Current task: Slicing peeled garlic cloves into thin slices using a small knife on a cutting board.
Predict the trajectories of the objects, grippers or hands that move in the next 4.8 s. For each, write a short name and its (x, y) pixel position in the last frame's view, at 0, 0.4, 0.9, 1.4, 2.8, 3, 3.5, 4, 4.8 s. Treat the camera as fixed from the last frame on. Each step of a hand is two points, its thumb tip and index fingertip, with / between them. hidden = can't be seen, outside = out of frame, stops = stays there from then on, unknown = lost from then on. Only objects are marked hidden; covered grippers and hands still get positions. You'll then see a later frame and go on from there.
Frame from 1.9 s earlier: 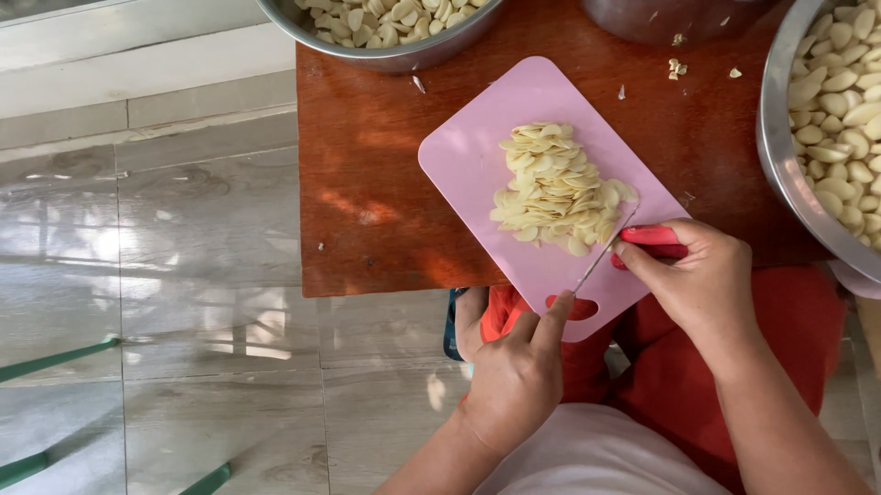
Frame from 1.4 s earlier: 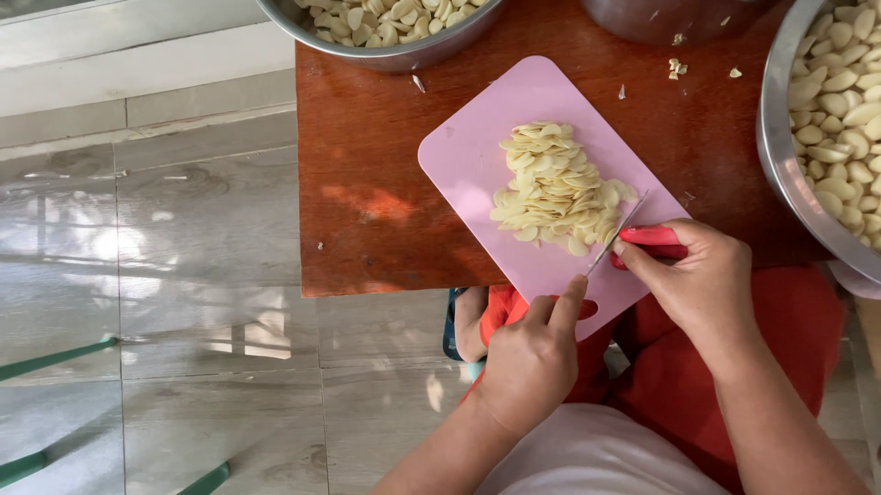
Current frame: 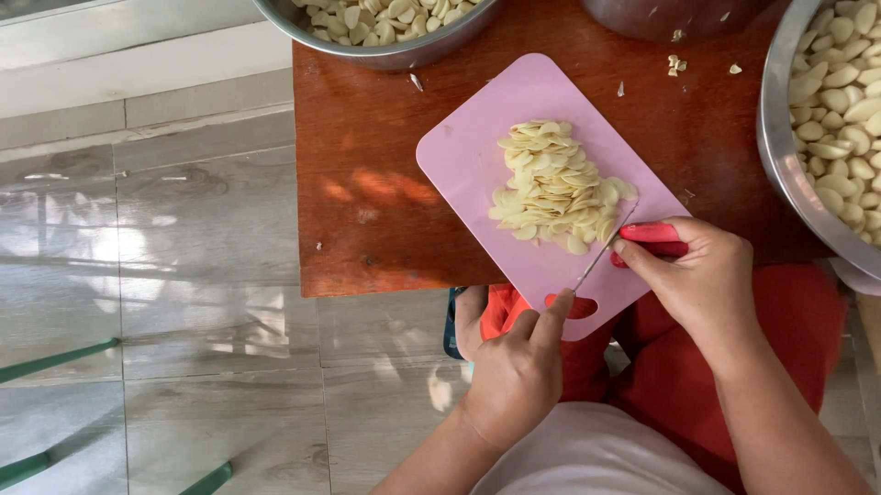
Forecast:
small knife with dark handle: (580, 281) (588, 269) (575, 283) (578, 284) (576, 285) (576, 286) (585, 274) (574, 284) (561, 283)
peeled garlic clove: (615, 242) (616, 242) (613, 245) (616, 243) (616, 242) (617, 243) (617, 242) (615, 242) outside
left hand: (535, 329)/(562, 291) (548, 324)/(574, 279) (526, 328)/(557, 295) (530, 331)/(562, 294) (538, 342)/(558, 300) (530, 336)/(560, 297) (543, 335)/(570, 287) (519, 333)/(555, 294) (525, 314)/(544, 295)
right hand: (618, 243)/(627, 232) (618, 242)/(625, 232) (616, 246)/(625, 233) (619, 245)/(626, 234) (618, 243)/(626, 234) (619, 244)/(627, 233) (619, 243)/(627, 234) (617, 243)/(627, 232) outside

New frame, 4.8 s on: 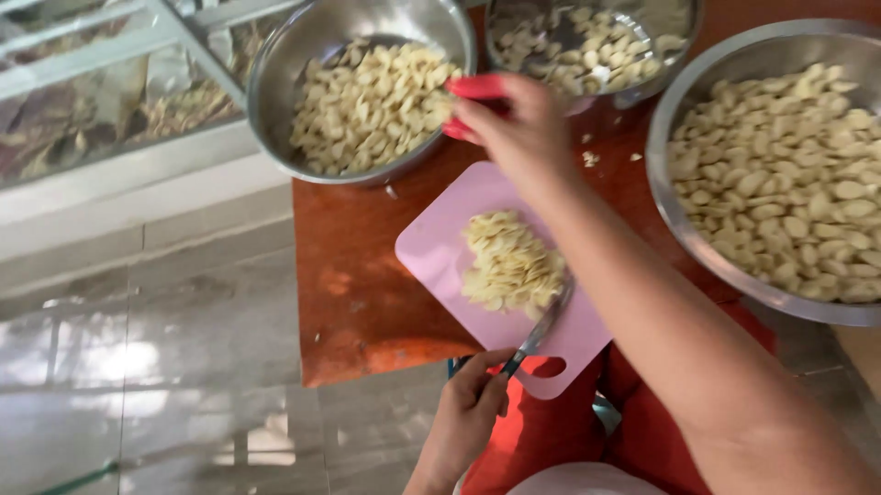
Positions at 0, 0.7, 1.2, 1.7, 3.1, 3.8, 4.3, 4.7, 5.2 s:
small knife with dark handle: (529, 345) (534, 349) (537, 345) (534, 342) (542, 340) (543, 343) (546, 345) (545, 343) (548, 335)
peeled garlic clove: hidden hidden hidden (725, 102) (572, 300) stops
left hand: (501, 377)/(517, 358) (500, 386)/(519, 362) (505, 382)/(521, 357) (503, 383)/(518, 356) (522, 386)/(530, 351) (524, 393)/(530, 354) (515, 407)/(531, 359) (517, 401)/(531, 356) (520, 389)/(537, 348)
right hand: (455, 104)/(456, 89) (758, 90)/(745, 84) (722, 119)/(726, 102) (733, 114)/(743, 105) (575, 306)/(582, 292) (574, 303)/(581, 297) stops

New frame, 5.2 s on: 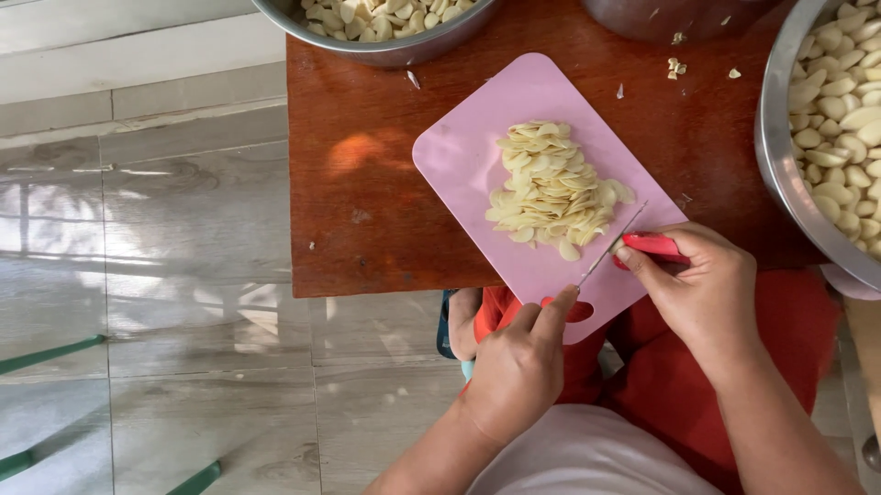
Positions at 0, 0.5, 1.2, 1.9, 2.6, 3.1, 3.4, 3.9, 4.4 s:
small knife with dark handle: (584, 278) (576, 278) (577, 287) (591, 269) (576, 291) (580, 284) (587, 274) (568, 292) (577, 290)
left hand: (540, 331)/(569, 290) (522, 334)/(554, 292) (525, 341)/(559, 300) (543, 326)/(577, 281) (524, 332)/(558, 301) (527, 334)/(560, 295) (541, 331)/(573, 288) (516, 336)/(551, 299) (523, 338)/(562, 299)

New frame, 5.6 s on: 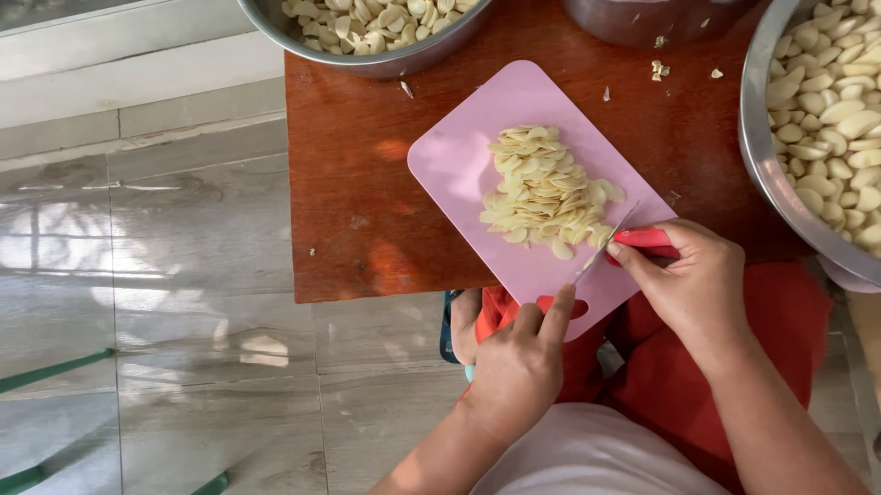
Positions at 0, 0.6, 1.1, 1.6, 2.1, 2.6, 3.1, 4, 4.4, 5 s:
small knife with dark handle: (580, 276) (568, 288) (568, 289) (577, 277) (585, 266) (572, 281) (570, 283) (560, 287) stops
peeled garlic clove: (610, 243) (610, 243) (611, 243) (609, 244) (609, 244) (610, 244) (610, 243) (601, 38) hidden hidden
left hand: (537, 331)/(567, 290) (517, 334)/(552, 298) (514, 335)/(552, 299) (526, 328)/(556, 289) (542, 323)/(571, 277) (522, 327)/(556, 293) (516, 326)/(554, 295) (528, 331)/(546, 292) (521, 324)/(540, 291) (524, 331)/(541, 296)
right hand: (613, 245)/(622, 237) (614, 247)/(623, 239) (613, 247)/(624, 239) (613, 248)/(624, 236) (613, 246)/(622, 236) (612, 248)/(622, 238) (611, 247)/(620, 238) (621, 48)/(615, 25) outside outside

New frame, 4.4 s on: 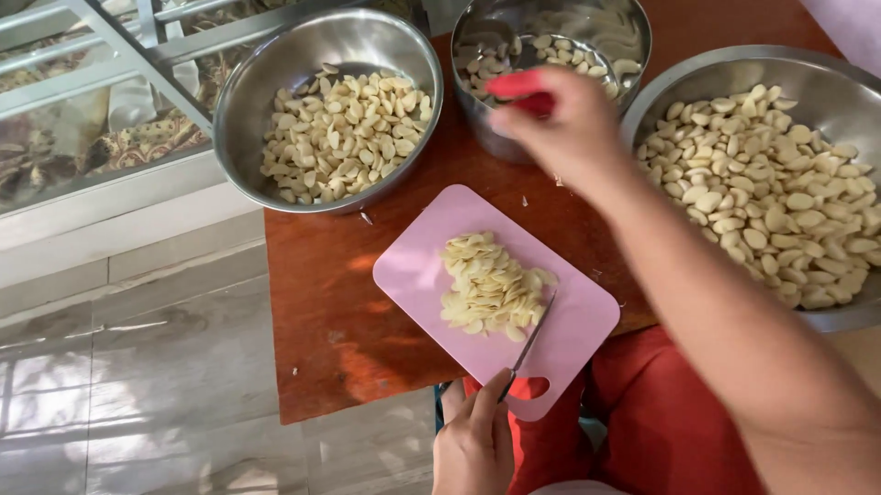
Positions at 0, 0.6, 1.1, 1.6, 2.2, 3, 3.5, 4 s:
small knife with dark handle: (519, 363) (521, 368) (513, 369) (525, 366) (521, 370) (532, 367) (532, 368) (537, 361)
peeled garlic clove: hidden (699, 106) (545, 321) (562, 319) stops
left hand: (495, 408)/(506, 374) (499, 415)/(508, 379) (493, 408)/(503, 377) (491, 410)/(516, 378) (487, 410)/(510, 379) (509, 422)/(518, 381) (503, 428)/(519, 384) (512, 430)/(525, 378)
right hand: (492, 121)/(494, 90) (706, 100)/(709, 93) (562, 331)/(552, 319) (574, 337)/(591, 317) (560, 328)/(563, 310) (561, 326)/(569, 315) stops

